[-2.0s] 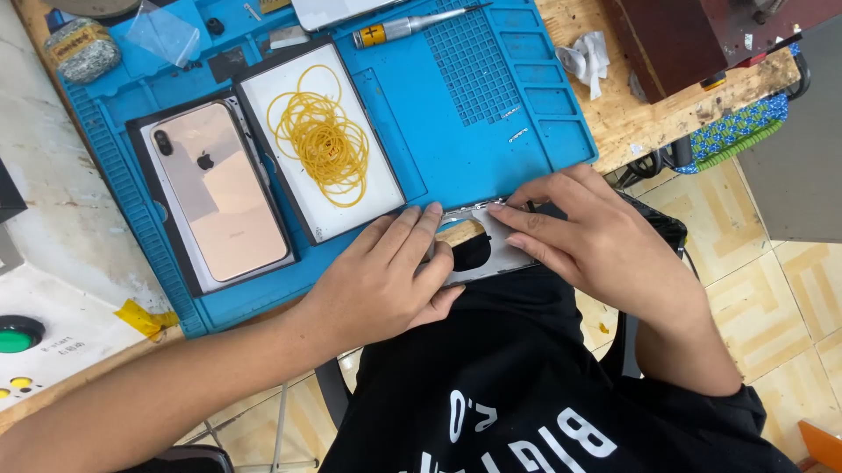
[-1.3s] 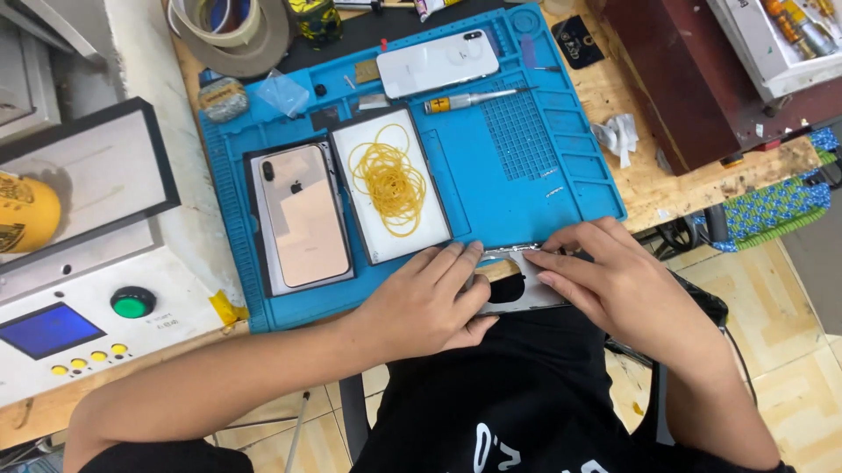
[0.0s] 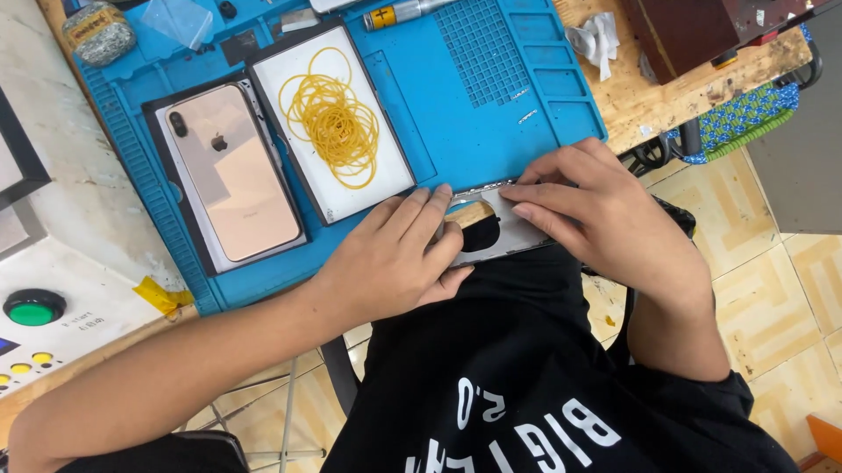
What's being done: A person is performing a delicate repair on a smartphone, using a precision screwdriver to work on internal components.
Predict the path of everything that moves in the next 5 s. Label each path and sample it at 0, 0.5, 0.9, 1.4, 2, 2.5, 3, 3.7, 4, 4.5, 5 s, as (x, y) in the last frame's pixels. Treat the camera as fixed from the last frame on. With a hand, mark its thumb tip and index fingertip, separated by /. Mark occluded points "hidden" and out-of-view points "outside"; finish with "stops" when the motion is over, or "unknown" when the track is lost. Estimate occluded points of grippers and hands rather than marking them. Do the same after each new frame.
right hand: (521, 214)/(501, 192) (522, 210)/(502, 186) (523, 210)/(503, 188) (522, 212)/(498, 188) (525, 217)/(500, 197) (525, 221)/(498, 198) (525, 224)/(497, 195) (526, 221)/(501, 191) (527, 218)/(507, 198) (524, 213)/(505, 191) (561, 208)/(542, 196)

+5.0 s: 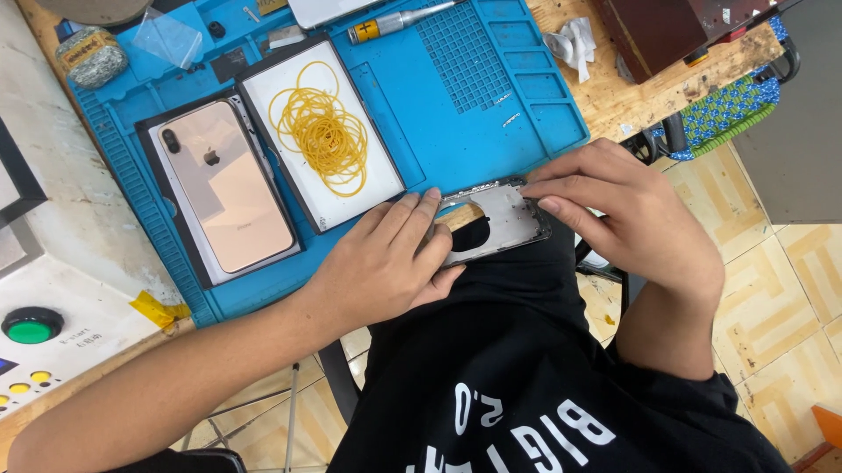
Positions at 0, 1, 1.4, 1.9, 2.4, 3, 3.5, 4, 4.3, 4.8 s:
open metal phone housing: (467, 227) (465, 228) (447, 242) (449, 240) (464, 219) (464, 198) (461, 191) (457, 197) (461, 200) (455, 200)
gray and yellow precision screwdriver: (404, 20) (404, 20) (403, 20) (403, 13) outside (559, 26) (550, 29) (630, 105) (614, 152) (591, 162)
left hand: (463, 265)/(436, 235) (460, 266)/(427, 247) (465, 274)/(413, 253) (462, 272)/(428, 251) (483, 235)/(457, 234) (469, 197)/(457, 199) (455, 178)/(458, 152) (465, 190)/(456, 150) (474, 196)/(465, 150) (472, 195)/(465, 154)
right hand: (543, 204)/(525, 194) (494, 93)/(477, 72) (406, 42)/(393, 15) (403, 18)/(405, 3) outside (553, 20)/outside (543, 28)/outside (657, 91)/(770, 49) (641, 139)/(753, 124) (616, 152)/(723, 130)

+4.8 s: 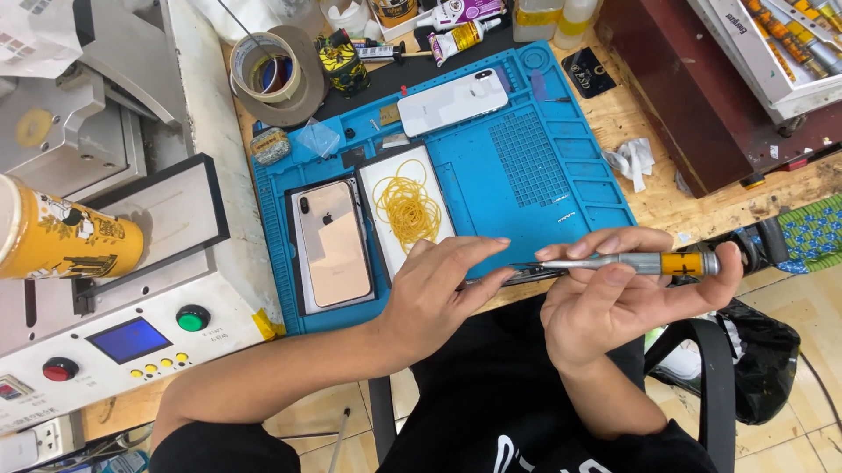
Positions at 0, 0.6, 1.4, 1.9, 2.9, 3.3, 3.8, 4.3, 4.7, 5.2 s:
open metal phone housing: (493, 277) (495, 278) (497, 277) (499, 276) (496, 274) (496, 275) (498, 275) (496, 276) (510, 279) (515, 272)
gray and yellow precision screwdriver: (617, 264) (610, 261) (619, 262) (620, 262) (618, 264) (618, 263) (618, 263) (621, 261) (655, 302) (606, 288)
left hand: (510, 275)/(504, 245) (512, 278)/(505, 247) (507, 272)/(503, 263) (510, 273)/(504, 264) (506, 269)/(503, 263) (506, 268)/(503, 262) (505, 269)/(502, 263) (514, 286)/(501, 251) (519, 292)/(513, 272) (519, 278)/(519, 265)
right hand: (627, 260)/(723, 255) (620, 261)/(711, 253) (626, 269)/(719, 256) (626, 264)/(722, 254) (628, 269)/(731, 267) (628, 269)/(730, 264) (628, 266)/(725, 263) (632, 267)/(729, 256) (660, 321)/(777, 355) (613, 316)/(697, 351)

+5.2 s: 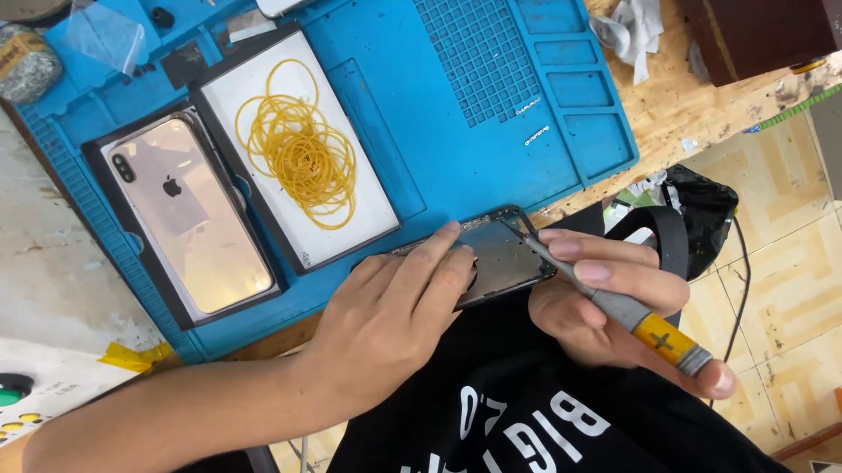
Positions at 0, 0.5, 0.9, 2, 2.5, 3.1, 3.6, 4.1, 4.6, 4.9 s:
open metal phone housing: (460, 265) (460, 257) (452, 259) (433, 269) stops
gray and yellow precision screwdriver: (600, 294) (587, 288) (568, 272) (547, 275) (553, 277) (549, 276) (549, 277) (550, 280) (544, 293) (544, 294)
left hand: (467, 274)/(467, 253) (510, 296)/(490, 225) (510, 305)/(484, 218) (502, 310)/(471, 225) stops
right hand: (600, 311)/(728, 383) (587, 309)/(711, 366) (564, 288)/(665, 328) (546, 291)/(627, 324) (552, 300)/(635, 328) (547, 296)/(631, 327) (546, 295)/(626, 323) (547, 298)/(628, 333) (513, 293)/(602, 354) (528, 299)/(612, 359)

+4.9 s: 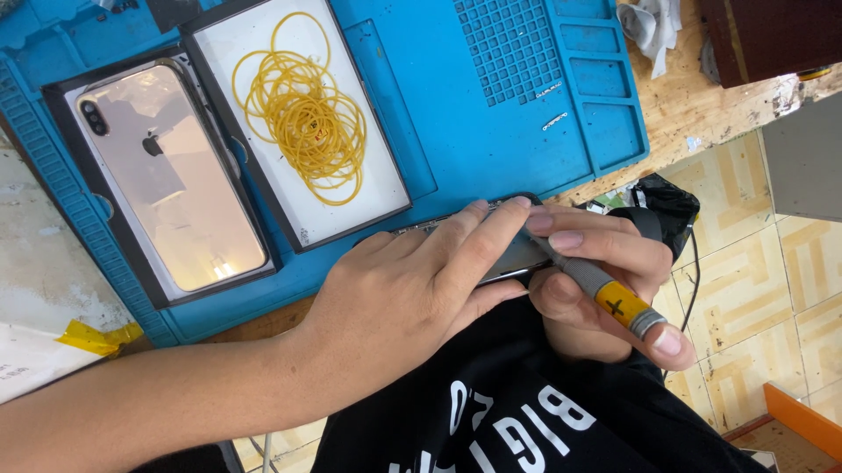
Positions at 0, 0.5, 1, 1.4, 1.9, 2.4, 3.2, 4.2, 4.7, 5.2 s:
open metal phone housing: (462, 248) (461, 248) (457, 247) (452, 252) (462, 296) (477, 323) (480, 319) (486, 309) stops
gray and yellow precision screwdriver: (583, 275) (582, 275) (573, 282) (567, 287) (587, 345) (588, 346) (583, 333) (579, 319) (585, 327) (584, 340)
left hand: (522, 292)/(513, 204) (527, 292)/(512, 204) (524, 288)/(510, 208) (516, 293)/(508, 210) (521, 336)/(516, 250) (528, 370)/(509, 301) (527, 367)/(507, 300) (525, 358)/(505, 290) stops
right hand: (562, 280)/(659, 340) (533, 272)/(629, 264) (542, 287)/(588, 248) (565, 326)/(628, 352) (591, 373)/(656, 401) (552, 349)/(635, 386) (543, 359)/(623, 374) (545, 341)/(625, 360) (547, 329)/(627, 374) (557, 348)/(619, 389)

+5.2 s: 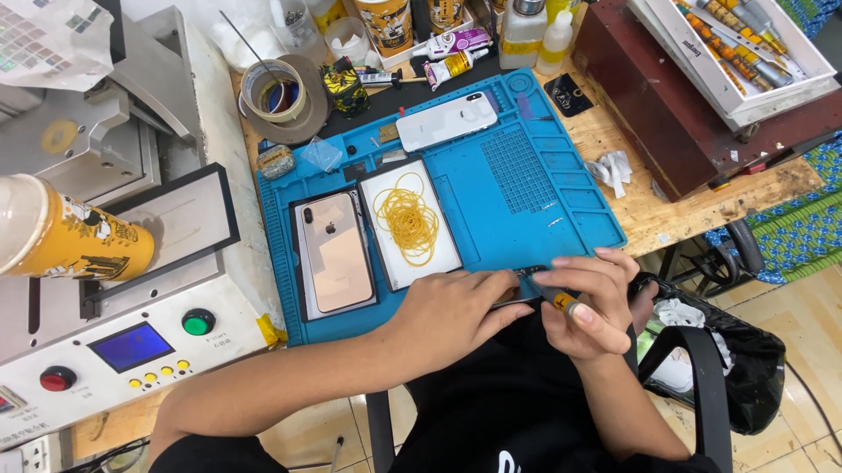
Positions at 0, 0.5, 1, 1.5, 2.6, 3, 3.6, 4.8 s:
open metal phone housing: (500, 288) (498, 288) (496, 287) (493, 282) stops
gray and yellow precision screwdriver: (551, 293) (547, 295) (544, 293) (563, 284) (559, 280) (554, 274) (558, 281) (564, 173)
left hand: (521, 314)/(513, 285) (517, 314)/(511, 285) (517, 309)/(511, 281) (522, 306)/(512, 240) (529, 300)/(513, 231) (528, 301)/(513, 233) (529, 301)/(515, 235) (531, 310)/(512, 248)
right hand: (541, 305)/(573, 318) (529, 302)/(572, 320) (525, 303)/(560, 314) (546, 291)/(604, 297) (552, 286)/(599, 284) (552, 289)/(594, 284) (550, 296)/(599, 293) (561, 171)/(595, 157)

